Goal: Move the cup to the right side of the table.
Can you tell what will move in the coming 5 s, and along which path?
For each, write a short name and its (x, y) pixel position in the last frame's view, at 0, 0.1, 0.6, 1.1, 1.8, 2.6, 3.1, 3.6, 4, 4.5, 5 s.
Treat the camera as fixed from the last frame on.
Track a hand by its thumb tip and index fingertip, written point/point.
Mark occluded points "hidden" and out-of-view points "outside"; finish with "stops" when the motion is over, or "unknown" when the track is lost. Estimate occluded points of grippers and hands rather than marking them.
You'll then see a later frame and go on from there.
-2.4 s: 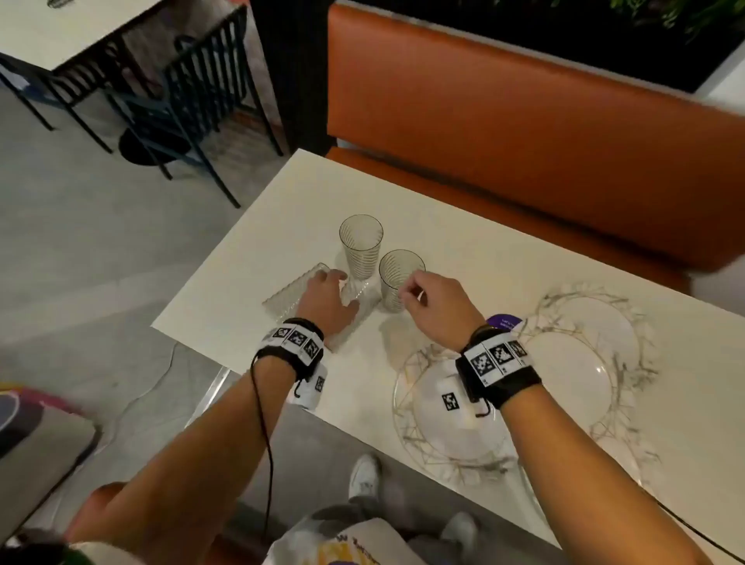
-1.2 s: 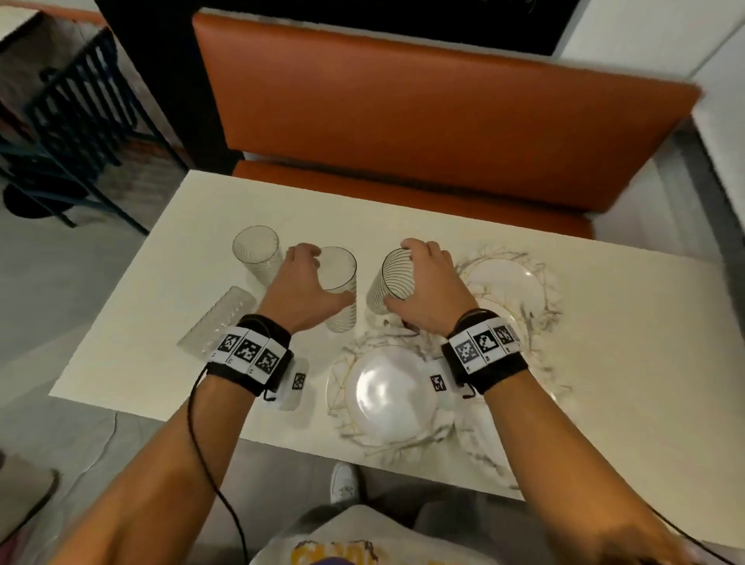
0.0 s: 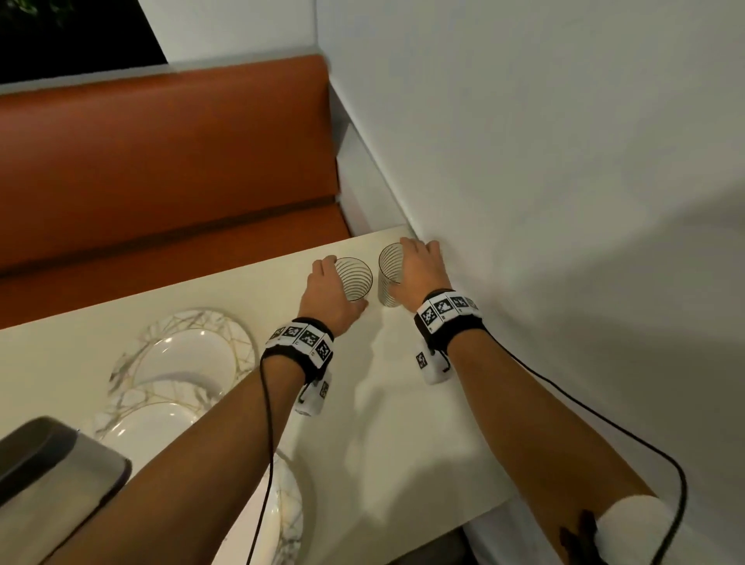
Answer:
clear ribbed glass: (391, 273) (393, 269) (395, 260) (404, 261) stops
clear ribbed glass: outside outside outside outside outside outside outside (240, 341) (384, 329) (414, 304) (417, 300)
clear ribbed glass: outside outside outside outside outside outside outside (190, 347) (336, 325) (373, 311) (378, 306)
left hand: (367, 304)/(333, 261) (370, 296)/(337, 254) (373, 303)/(330, 243) (173, 385)/(185, 378) outside outside outside (177, 395)/(139, 330) (343, 364)/(304, 302) (391, 343)/(348, 292) (400, 328)/(354, 289)
right hand: (387, 282)/(406, 244) (388, 278)/(408, 240) (390, 271)/(415, 223) (217, 352)/(204, 346) outside outside outside (208, 378)/(241, 311) (363, 353)/(393, 303) (398, 321)/(432, 280) (403, 318)/(436, 277)

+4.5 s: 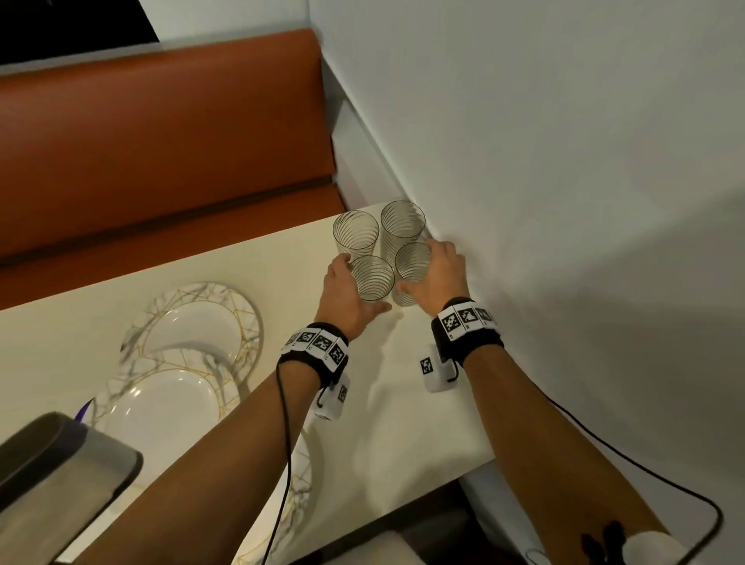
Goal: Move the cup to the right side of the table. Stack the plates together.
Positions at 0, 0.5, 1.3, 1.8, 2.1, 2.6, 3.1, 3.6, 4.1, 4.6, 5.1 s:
white marble-rimmed plate: (161, 417) (161, 417) (161, 417) (160, 430) (133, 437) outside outside outside outside outside hidden
white marble-rimmed plate: outside outside outside outside outside outside outside outside (37, 526) (12, 480) outside
left hand: (390, 305)/(346, 259) (397, 290)/(352, 255) (201, 388)/(206, 379) (24, 492)/(35, 476) outside/(10, 476) outside outside outside outside outside outside
right hand: (396, 284)/(428, 245) (401, 282)/(431, 242) (278, 352)/(268, 342) (213, 405)/(241, 371) (206, 386)/(202, 395) (41, 413)/(45, 404) (93, 496)/(105, 466) (103, 509)/(118, 471) (86, 442)/(96, 443) (94, 382)/(83, 382) (79, 424)/(97, 399)

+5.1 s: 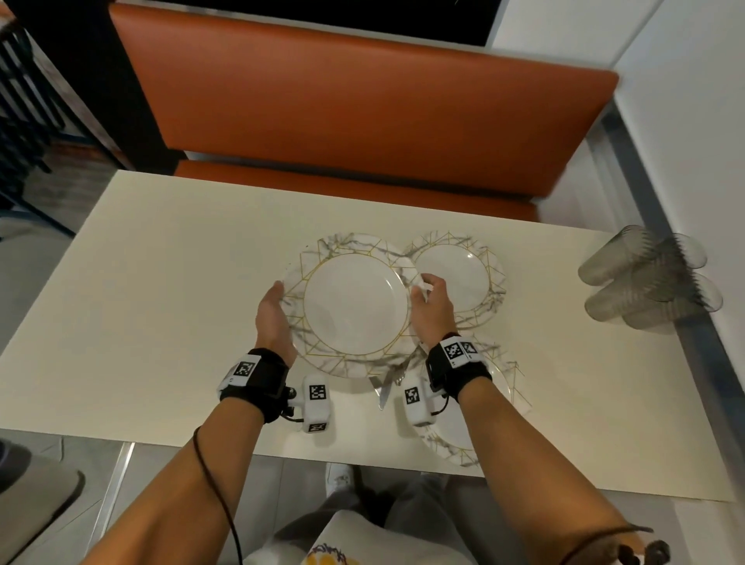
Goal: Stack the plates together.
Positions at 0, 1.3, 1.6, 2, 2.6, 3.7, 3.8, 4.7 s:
white marble-rimmed plate: (354, 303) (384, 234) (381, 226) (386, 254) hidden hidden hidden hidden
white marble-rimmed plate: (455, 277) (458, 273) (498, 249) (451, 264) (398, 293) (347, 293) (345, 292) (366, 297)
silver fork: (450, 383) (450, 383) (450, 383) (450, 383) hidden (429, 338) (427, 337) (435, 342)
left hand: (288, 281)/(303, 284) (355, 227)/(342, 226) (354, 215)/(342, 211) (359, 227)/(361, 240) (365, 275)/(347, 275) (318, 289)/(296, 279) (316, 289)/(293, 280) (342, 288)/(317, 281)
right hand: (421, 287)/(425, 278) (510, 263)/(505, 268) (561, 220)/(548, 224) (517, 239)/(510, 250) (465, 274)/(466, 272) (426, 364)/(421, 363) (412, 357)/(412, 353) (509, 374)/(515, 368)

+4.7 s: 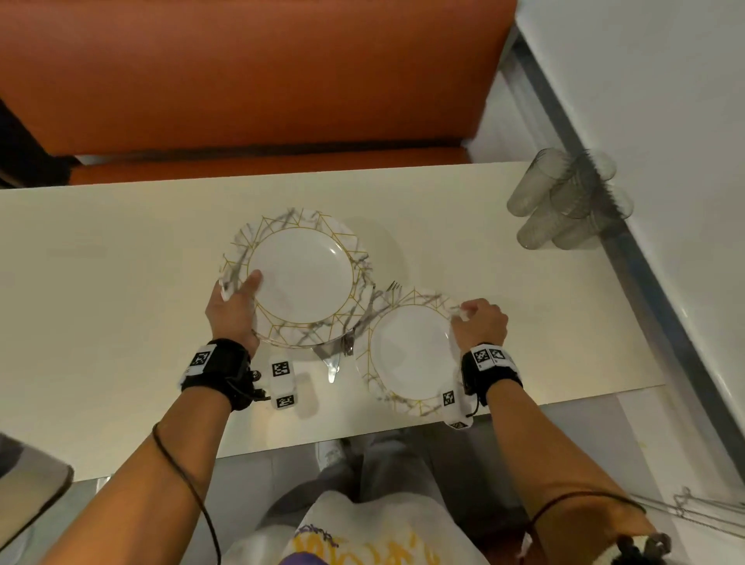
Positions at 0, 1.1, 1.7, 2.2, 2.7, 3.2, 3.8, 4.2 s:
white marble-rimmed plate: (299, 275) (337, 275) hidden hidden hidden hidden hidden hidden
white marble-rimmed plate: (413, 351) (422, 276) (405, 298) (505, 303) (541, 306) (550, 304) (564, 302) (564, 302)
left hand: (262, 272)/(238, 269) (304, 248)/(309, 250) (348, 248)/(359, 266) (470, 272)/(448, 272) (508, 290)/(489, 280) (518, 285)/(500, 275) (428, 283)/(436, 285) (307, 300)/(313, 298)
right hand: (454, 319)/(459, 312) (479, 231)/(477, 236) (475, 290)/(469, 269) (572, 297)/(564, 287) (611, 301)/(599, 295) (619, 298)/(613, 291) (522, 285)/(510, 276) (380, 309)/(367, 311)

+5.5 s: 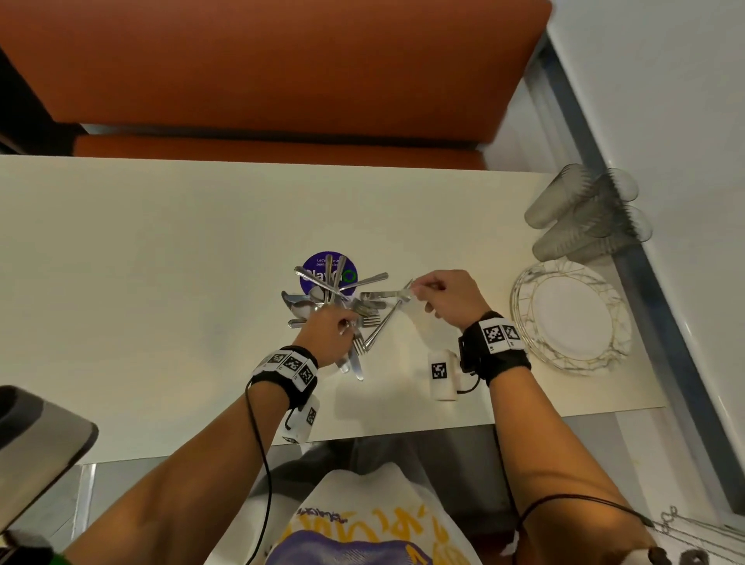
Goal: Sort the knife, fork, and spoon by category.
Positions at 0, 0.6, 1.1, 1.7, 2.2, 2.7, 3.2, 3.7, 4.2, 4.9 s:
silver table knife: (389, 295) (388, 270) (312, 281) (304, 297) (315, 288) (351, 246) (368, 282) (361, 278) (344, 275) (354, 284)
silver table knife: (354, 353) (354, 353) (354, 353) (353, 333) (365, 308) (394, 277) (375, 275) (368, 276) (365, 268) (356, 284)
left hand: (349, 326)/(358, 320) (377, 265)/(390, 272) (311, 285)/(326, 287) (301, 307)/(317, 302) (308, 302)/(326, 294) (341, 259)/(358, 256) (366, 280)/(386, 277) (359, 279)/(373, 277) (354, 271)/(359, 276) (352, 277)/(372, 281)
right hand: (417, 290)/(413, 290) (400, 222)/(394, 241) (366, 308)/(365, 314) (352, 358)/(370, 368) (386, 327)/(389, 336) (410, 226)/(413, 244) (391, 223)/(396, 239) (387, 240)/(385, 245) (395, 237)/(381, 224) (374, 237)/(379, 238)

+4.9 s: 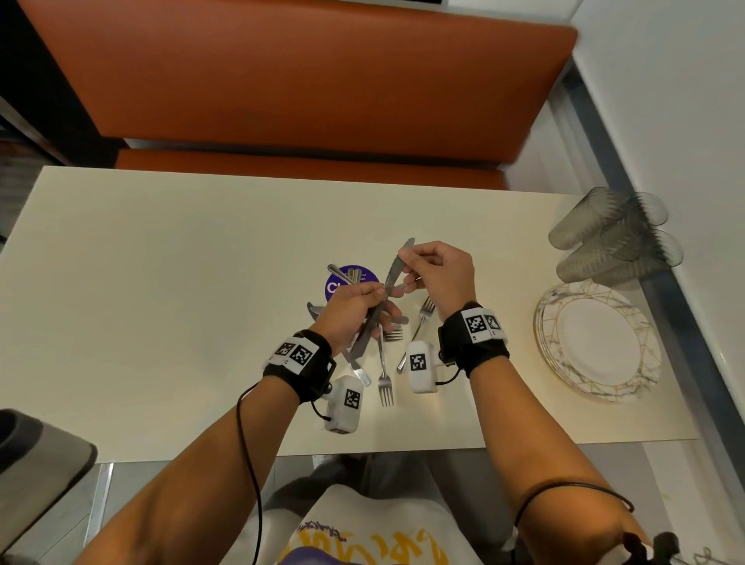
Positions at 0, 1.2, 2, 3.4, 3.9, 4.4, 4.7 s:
silver table knife: (382, 298) (290, 318) (276, 335) (299, 311) (307, 309) (315, 315) (317, 316)
silver table knife: (383, 298) (290, 318) (275, 336) (298, 311) (306, 309) (314, 315) (316, 316)
silver table knife: (354, 365) (354, 365) (318, 342) (296, 317) (300, 312) (306, 315) (308, 317)
left hand: (380, 292)/(399, 296) (286, 321)/(302, 322) (271, 339)/(289, 338) (298, 305)/(314, 303) (299, 299)/(320, 300) (312, 307)/(330, 310) (319, 308)/(337, 314)
right hand: (403, 253)/(407, 255) (354, 318)/(352, 324) (342, 363)/(346, 357) (308, 329)/(307, 330) (312, 325)/(317, 333) (337, 268)/(327, 275) (341, 271)/(333, 261)

